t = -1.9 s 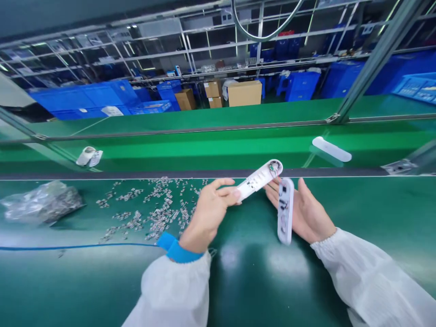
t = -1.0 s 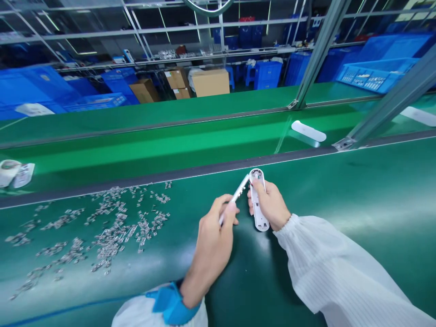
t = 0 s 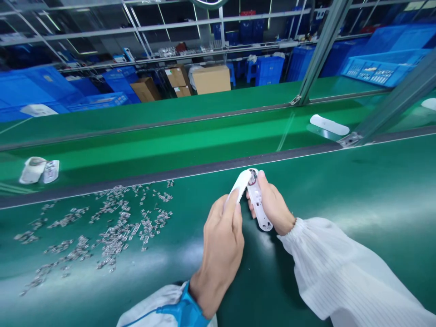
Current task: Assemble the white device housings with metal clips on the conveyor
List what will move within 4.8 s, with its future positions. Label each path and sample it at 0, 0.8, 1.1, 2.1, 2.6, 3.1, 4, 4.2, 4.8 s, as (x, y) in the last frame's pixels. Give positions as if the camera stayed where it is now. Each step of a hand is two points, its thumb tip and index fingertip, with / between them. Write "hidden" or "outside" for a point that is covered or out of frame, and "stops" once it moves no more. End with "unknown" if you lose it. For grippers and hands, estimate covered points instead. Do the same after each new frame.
white two-part device housing: (252, 194) (237, 193) (236, 190) (226, 211) (227, 212) (251, 200) (256, 135) stops
white two-part device housing: (40, 170) (40, 170) (40, 170) (40, 170) (40, 170) (40, 170) (40, 170) (40, 170) (122, 158)
left hand: (240, 210)/(245, 190) (241, 202)/(240, 184) (238, 202)/(230, 184) (229, 197)/(238, 233) (230, 195)/(243, 214) (262, 230)/(260, 208) (227, 207)/(229, 194) (204, 204)/(202, 194) (124, 158)/(118, 158)
right hand: (256, 173)/(248, 195) (243, 186)/(240, 179) (253, 178)/(242, 173) (253, 179)/(235, 180) (246, 184)/(231, 188) (252, 176)/(263, 183) (267, 146)/(270, 136) (254, 173)/(255, 162) (242, 191)/(241, 187)

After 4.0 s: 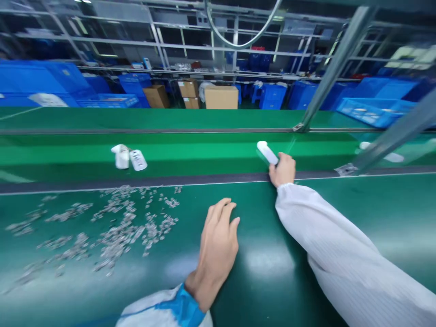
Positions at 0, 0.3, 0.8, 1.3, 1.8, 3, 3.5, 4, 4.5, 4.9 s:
white two-part device housing: (268, 153) (346, 157) stops
white two-part device housing: (129, 158) (129, 158) (147, 160) (206, 163) (270, 206) (263, 201) (265, 199) (264, 204) (260, 209) (262, 206)
left hand: (238, 218)/(240, 206) (215, 213)/(213, 202) (143, 160)/(136, 159) (197, 183)/(195, 176) (259, 233)/(254, 219) (252, 219)/(250, 197) (256, 222)/(250, 200) (249, 209)/(260, 205) (250, 216)/(248, 215) (255, 221)/(253, 215)
right hand: (275, 165)/(279, 155) (263, 188)/(265, 178) (252, 205)/(251, 200) (268, 187)/(258, 180) (271, 183)/(261, 185) (261, 196)/(251, 187) (262, 196)/(252, 189) (263, 194)/(262, 190) (269, 188)/(249, 192) (276, 188)/(256, 186)

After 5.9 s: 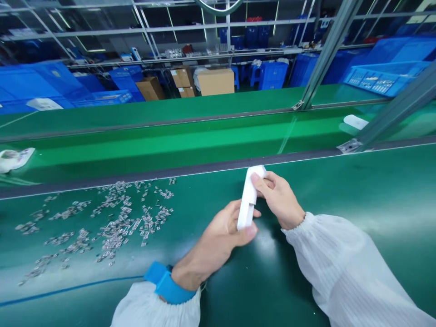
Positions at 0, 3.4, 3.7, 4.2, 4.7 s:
left hand: (257, 221)/(257, 209) (152, 206)/(153, 198) (118, 211)/(122, 211) (132, 194)/(136, 194) (153, 194)/(157, 194)
right hand: (251, 176)/(252, 179) (259, 181)/(262, 176) (238, 204)/(239, 194) (236, 205)/(235, 203) (236, 206)/(236, 204)

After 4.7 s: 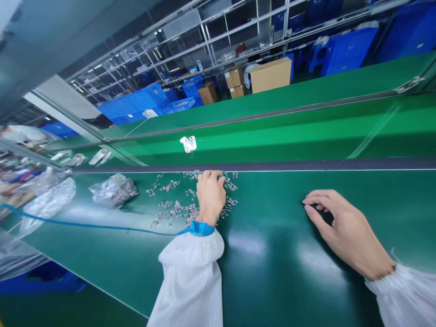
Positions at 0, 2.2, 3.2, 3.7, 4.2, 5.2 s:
white two-part device housing: (189, 144) (231, 128) hidden hidden (333, 231) (373, 206)
left hand: (222, 179)/(224, 180) (227, 133)/(226, 132) (206, 182)/(210, 184) (196, 189)/(201, 188) (213, 184)/(212, 186) (340, 235)/(353, 245)

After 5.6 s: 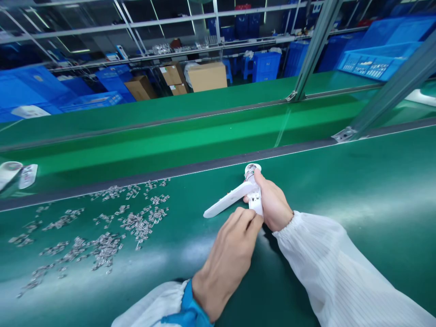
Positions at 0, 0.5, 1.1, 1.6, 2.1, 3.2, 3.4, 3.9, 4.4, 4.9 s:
white two-part device housing: (247, 194) (251, 194) (244, 197) (236, 190) (236, 188) (231, 200) (231, 198) (240, 196) (243, 169) (249, 128)
small metal clip: (258, 215) (261, 221) (255, 227) hidden hidden hidden hidden hidden hidden hidden
left hand: (254, 224)/(265, 225) (233, 206)/(230, 189) (237, 205)/(239, 189) (234, 205)/(232, 179) (237, 201)/(236, 180) (226, 195)/(235, 228) (234, 194)/(234, 221) (250, 217)/(254, 209) (238, 208)/(241, 209) (224, 203)/(230, 198)
right hand: (255, 167)/(245, 185) (256, 165)/(243, 180) (248, 172)/(239, 192) (239, 185)/(229, 178) (237, 183)/(235, 174) (244, 180)/(224, 182) (242, 181)/(226, 188) (240, 180)/(243, 185) (243, 173)/(240, 173) (253, 138)/(255, 136)

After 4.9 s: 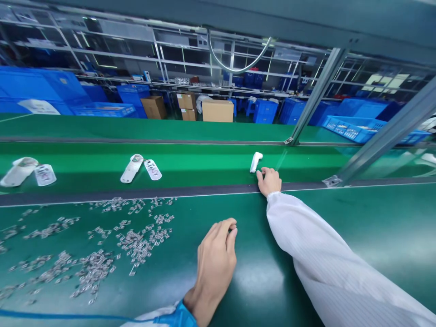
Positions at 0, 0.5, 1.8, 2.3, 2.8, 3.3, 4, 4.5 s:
white two-part device housing: (256, 163) (262, 147) (307, 159) stops
white two-part device housing: (140, 169) (140, 169) (175, 163) (245, 223) (252, 210) (243, 211) (244, 207) (240, 213)
left hand: (233, 231)/(238, 226) (231, 229)/(233, 223) (165, 165)/(163, 165) (223, 214)/(222, 213) (240, 228)/(241, 226) (237, 227)/(240, 212) (242, 229)/(236, 204) (237, 218)/(238, 209)
right hand: (259, 172)/(260, 170) (272, 165)/(272, 162) (247, 174)/(246, 168) (259, 185)/(242, 188) (262, 191)/(252, 196) unknown

